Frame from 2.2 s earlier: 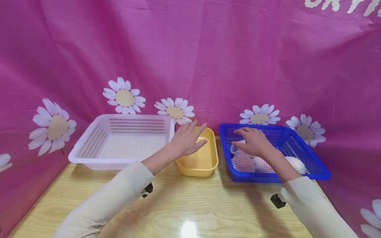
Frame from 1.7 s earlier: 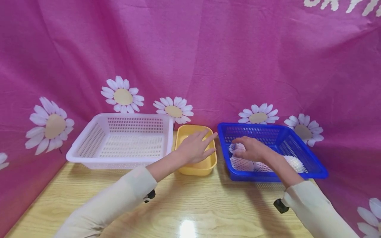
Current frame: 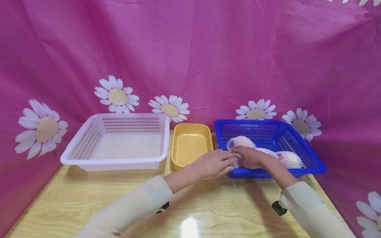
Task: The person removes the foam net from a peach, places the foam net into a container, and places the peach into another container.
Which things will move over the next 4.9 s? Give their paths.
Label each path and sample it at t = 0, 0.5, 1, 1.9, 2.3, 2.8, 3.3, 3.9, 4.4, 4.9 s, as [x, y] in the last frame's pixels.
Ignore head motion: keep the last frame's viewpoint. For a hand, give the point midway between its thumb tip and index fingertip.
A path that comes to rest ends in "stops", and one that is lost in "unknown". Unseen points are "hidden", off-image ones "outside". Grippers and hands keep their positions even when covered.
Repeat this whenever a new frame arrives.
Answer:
pink and yellow peach: [238, 159] [237, 159] [237, 159] [237, 158] [237, 154] [239, 151] [241, 147] [239, 141] [233, 137] [223, 138]
white foam net: [236, 159] [236, 160] [235, 160] [235, 158] [236, 154] [238, 151] [239, 147] [237, 141] [231, 137] [222, 138]
left hand: [235, 162] [235, 163] [235, 163] [235, 163] [235, 163] [235, 163] [235, 163] [233, 158] [225, 152] [212, 151]

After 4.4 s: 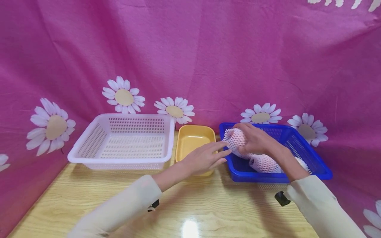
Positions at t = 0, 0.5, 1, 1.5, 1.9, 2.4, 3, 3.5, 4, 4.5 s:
pink and yellow peach: [238, 139] [228, 140] [218, 146] [208, 159] [203, 170] [199, 181] [196, 188] stops
white foam net: [236, 139] [227, 140] [216, 146] [207, 159] [201, 170] [198, 181] [194, 188] stops
left hand: [229, 155] [217, 153] [206, 156] [198, 164] [196, 169] [191, 176] [190, 184] [188, 186] stops
right hand: [237, 138] [229, 139] [216, 145] [206, 158] [203, 167] [199, 178] [196, 185] stops

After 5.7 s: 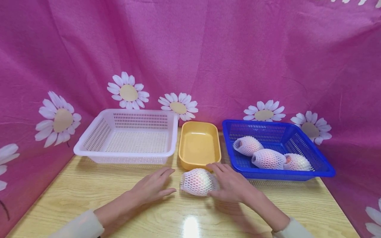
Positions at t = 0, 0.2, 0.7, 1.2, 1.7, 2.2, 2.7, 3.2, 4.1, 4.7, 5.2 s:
pink and yellow peach: [198, 182] [198, 182] [198, 182] [198, 182] [198, 182] [198, 182] [198, 182] [198, 182] [197, 183] [199, 173] [202, 161]
white foam net: [198, 182] [198, 182] [198, 182] [198, 182] [198, 182] [198, 182] [198, 182] [198, 182] [196, 183] [199, 173] [201, 161]
left hand: [178, 177] [175, 176] [169, 176] [165, 177] [161, 178] [169, 178] [176, 177] [182, 177] [187, 177] [190, 166] [191, 158]
right hand: [209, 177] [211, 178] [218, 180] [225, 182] [231, 186] [224, 183] [215, 180] [206, 179] [200, 181] [203, 170] [205, 159]

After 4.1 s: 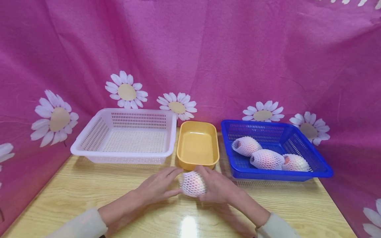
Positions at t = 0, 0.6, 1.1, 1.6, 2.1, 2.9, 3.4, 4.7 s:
pink and yellow peach: [195, 183] [198, 174] [200, 162] [202, 157] [202, 156] [199, 155] [198, 154] [187, 146]
white foam net: [194, 183] [197, 174] [200, 162] [201, 157] [201, 157] [200, 155] [199, 155] [195, 146]
left hand: [186, 177] [188, 167] [190, 159] [192, 154] [196, 155] [199, 154] [200, 154] [189, 147]
right hand: [198, 181] [202, 171] [204, 159] [205, 154] [204, 153] [203, 152] [202, 153] [201, 144]

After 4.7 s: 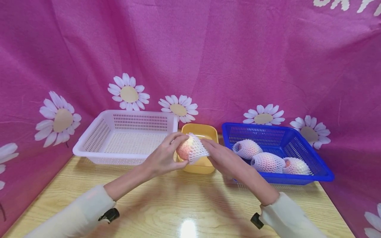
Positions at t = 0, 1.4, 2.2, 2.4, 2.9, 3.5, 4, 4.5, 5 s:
pink and yellow peach: [188, 148] [175, 146] [173, 146] [173, 146] [171, 145] [169, 144] [166, 143] [163, 141] [159, 139]
white foam net: [196, 148] [193, 148] [191, 152] [190, 154] [189, 154] [189, 156] [189, 156] [207, 156] [207, 156]
left hand: [191, 149] [177, 146] [176, 147] [176, 147] [175, 146] [172, 145] [170, 143] [167, 142] [163, 140]
right hand: [202, 146] [202, 143] [201, 147] [199, 151] [196, 156] [196, 153] [196, 151] [191, 144] [181, 144]

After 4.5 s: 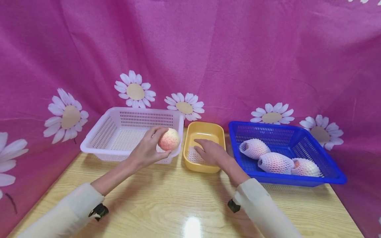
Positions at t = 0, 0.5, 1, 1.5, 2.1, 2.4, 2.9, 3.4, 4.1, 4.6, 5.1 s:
pink and yellow peach: [168, 139] [165, 138] [161, 137] [156, 136] [153, 137] [153, 138] [153, 139] stops
left hand: [173, 140] [169, 139] [165, 137] [161, 136] [158, 136] [158, 136] [158, 137] [159, 139] [158, 141] [159, 139] [161, 138]
right hand: [197, 143] [187, 143] [179, 146] [175, 149] [173, 151] stops

